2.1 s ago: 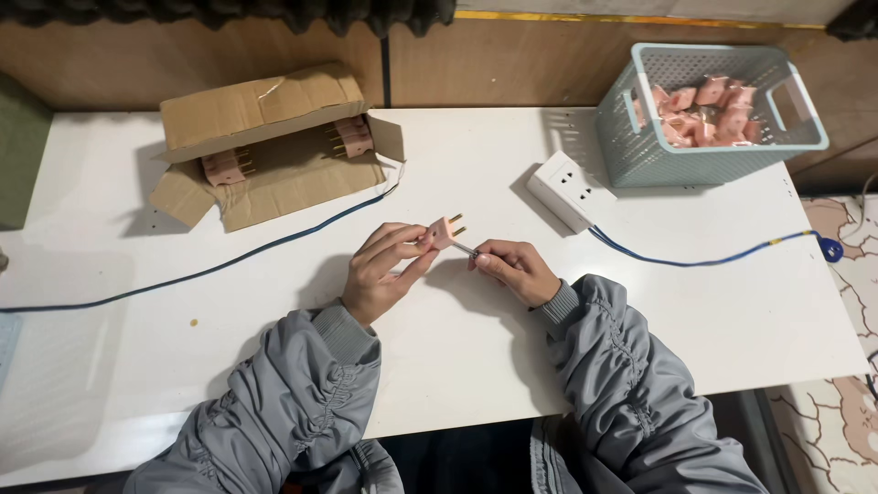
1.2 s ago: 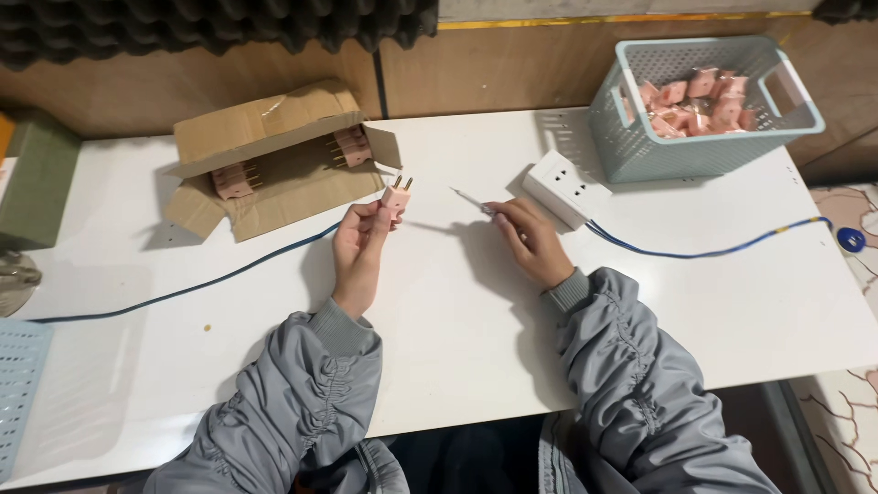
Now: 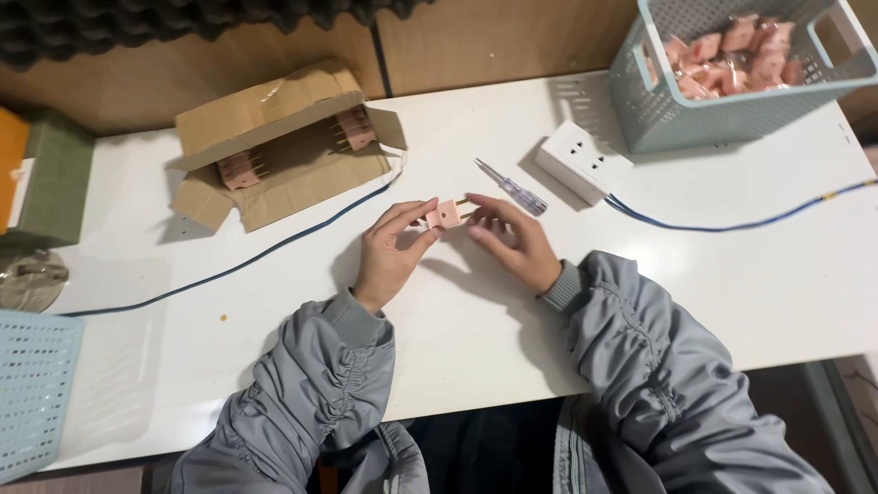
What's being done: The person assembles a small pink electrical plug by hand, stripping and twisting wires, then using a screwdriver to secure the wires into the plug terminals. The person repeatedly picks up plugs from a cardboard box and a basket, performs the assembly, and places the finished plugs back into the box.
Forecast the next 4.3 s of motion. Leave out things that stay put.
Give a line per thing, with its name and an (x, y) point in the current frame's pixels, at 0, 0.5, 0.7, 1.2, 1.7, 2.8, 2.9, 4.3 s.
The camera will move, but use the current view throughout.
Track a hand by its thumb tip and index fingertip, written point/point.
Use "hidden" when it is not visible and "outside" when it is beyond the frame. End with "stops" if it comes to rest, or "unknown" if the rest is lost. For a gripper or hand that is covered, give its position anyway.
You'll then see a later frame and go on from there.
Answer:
pink two-pin plug: (447, 214) (458, 223) (457, 224) (458, 226) (453, 213) (247, 190) stops
left hand: (440, 232)/(434, 198) (447, 236)/(448, 214) (447, 236)/(443, 211) (446, 234)/(441, 204) (488, 300)/(489, 276) (440, 331)/(454, 318) (440, 330)/(456, 316) (442, 324)/(459, 309)
right hand: (470, 233)/(469, 196) (467, 237)/(465, 211) (464, 235)/(462, 206) (470, 233)/(466, 207) (465, 222)/(464, 195) (253, 194)/(258, 178) (252, 195)/(260, 179) (274, 182)/(273, 168)

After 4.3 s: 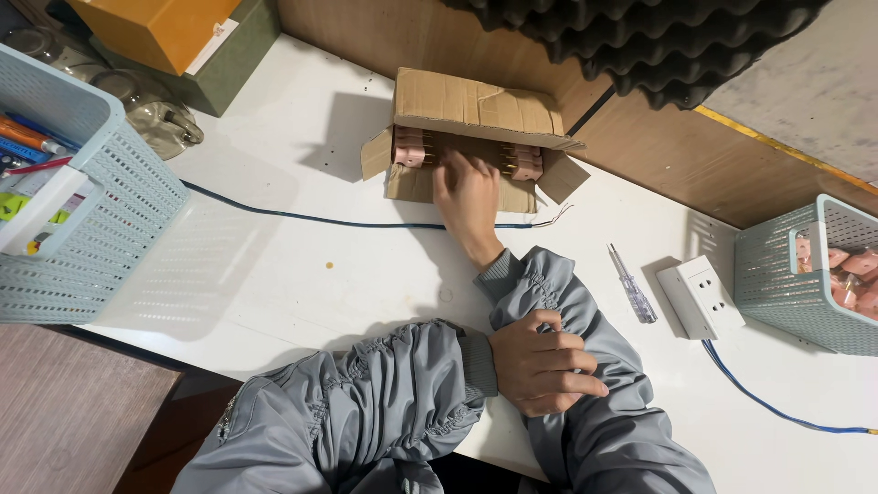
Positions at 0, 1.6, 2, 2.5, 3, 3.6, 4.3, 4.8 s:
left hand: (576, 387)/(606, 384) (673, 405)/(712, 374) (711, 408)/(646, 429) (549, 253)/(510, 314) (522, 246)/(495, 305) (574, 307)/(542, 335) (564, 249)/(546, 221) (554, 235)/(557, 219)
right hand: (441, 166)/(442, 151) (702, 408)/(662, 346) outside/(774, 482) (732, 332)/(658, 379) (698, 336)/(648, 385) (634, 340)/(607, 361) (609, 341)/(598, 356) (618, 260)/(605, 251)

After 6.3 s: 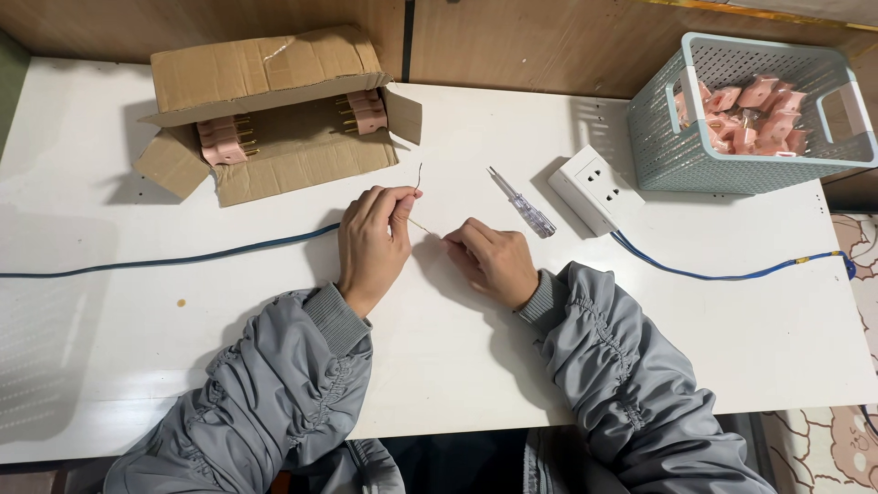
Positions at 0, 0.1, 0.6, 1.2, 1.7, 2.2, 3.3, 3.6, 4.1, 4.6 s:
left hand: (411, 195)/(418, 195) (417, 201)/(424, 199) (441, 224)/(440, 225) (439, 221)/(436, 222) (436, 218)/(433, 220) (442, 225)/(435, 228) (436, 215)/(430, 220) (427, 210)/(425, 213) (434, 217)/(430, 222) (435, 215)/(429, 218)
right hand: (449, 242)/(451, 243) (449, 243)/(451, 242) (466, 223)/(466, 205) (464, 225)/(466, 224) (480, 210)/(479, 214) (455, 225)/(451, 212) (469, 212)/(470, 216) (492, 195)/(489, 195) (469, 213)/(467, 208) (465, 213)/(462, 217)

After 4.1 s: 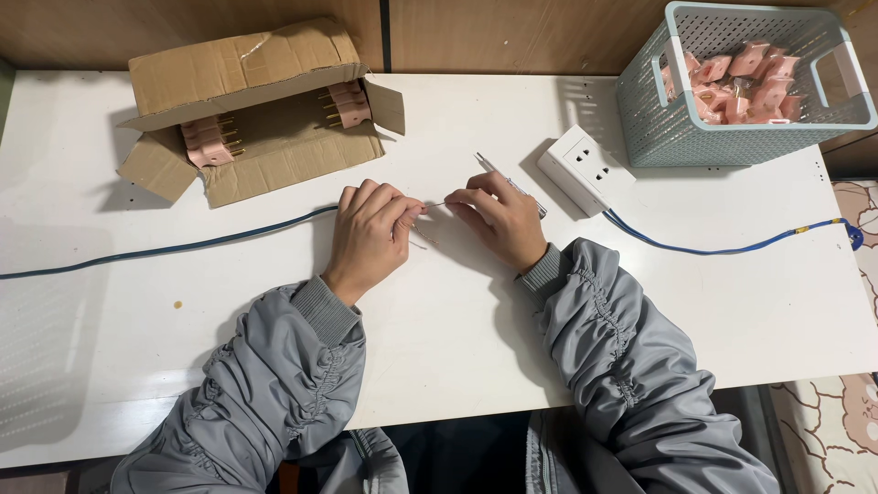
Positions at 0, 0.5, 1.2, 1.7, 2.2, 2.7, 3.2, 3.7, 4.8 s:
left hand: (420, 207)/(417, 213) (420, 205)/(416, 208) (426, 210)/(422, 211) (426, 212)/(422, 214) (427, 212)/(426, 209) (421, 204)/(418, 202) (422, 205)/(420, 203) (424, 203)/(421, 200) (421, 200)/(421, 190)
right hand: (456, 201)/(453, 196) (452, 201)/(449, 206) (441, 209)/(442, 212) (448, 214)/(445, 202) (441, 214)/(441, 214) (447, 217)/(452, 186) (445, 209)/(446, 203) (448, 209)/(446, 212) (459, 196)/(459, 190)

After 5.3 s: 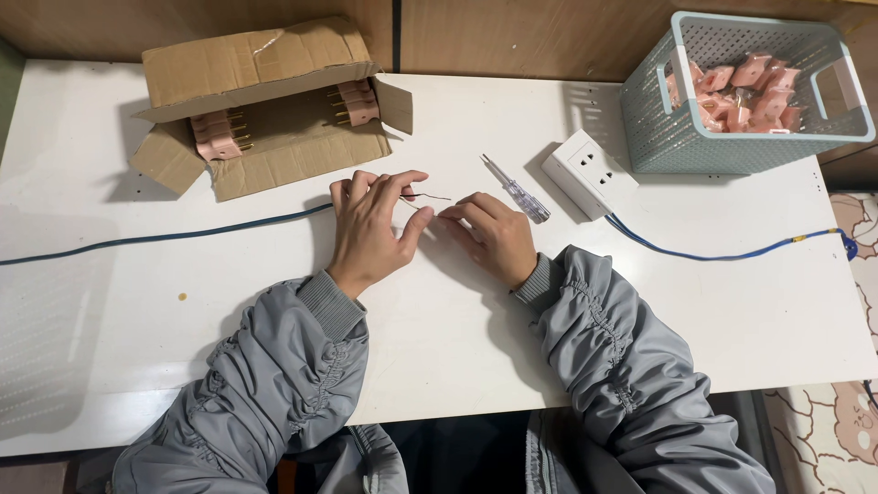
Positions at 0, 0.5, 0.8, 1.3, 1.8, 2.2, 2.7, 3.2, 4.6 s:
left hand: (432, 209)/(425, 179) (430, 203)/(427, 202) stops
right hand: (448, 220)/(448, 217) (453, 213)/(452, 222) (457, 212)/(462, 193) (453, 207)/(451, 217) (454, 210)/(454, 195) (457, 204)/(455, 200) (446, 204)/(446, 213) (453, 208)/(455, 203) (448, 203)/(450, 212)

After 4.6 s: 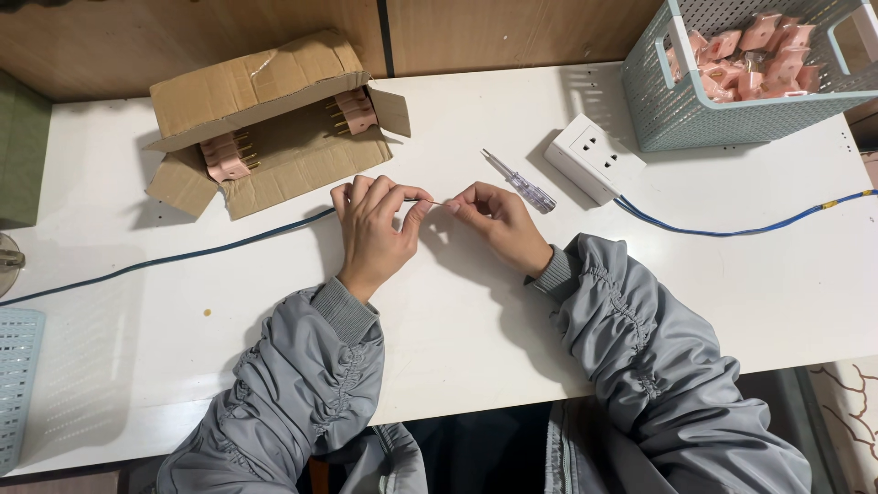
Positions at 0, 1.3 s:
left hand: (430, 201)/(424, 201) (419, 194)/(406, 179)
right hand: (447, 202)/(451, 211) (459, 193)/(456, 183)

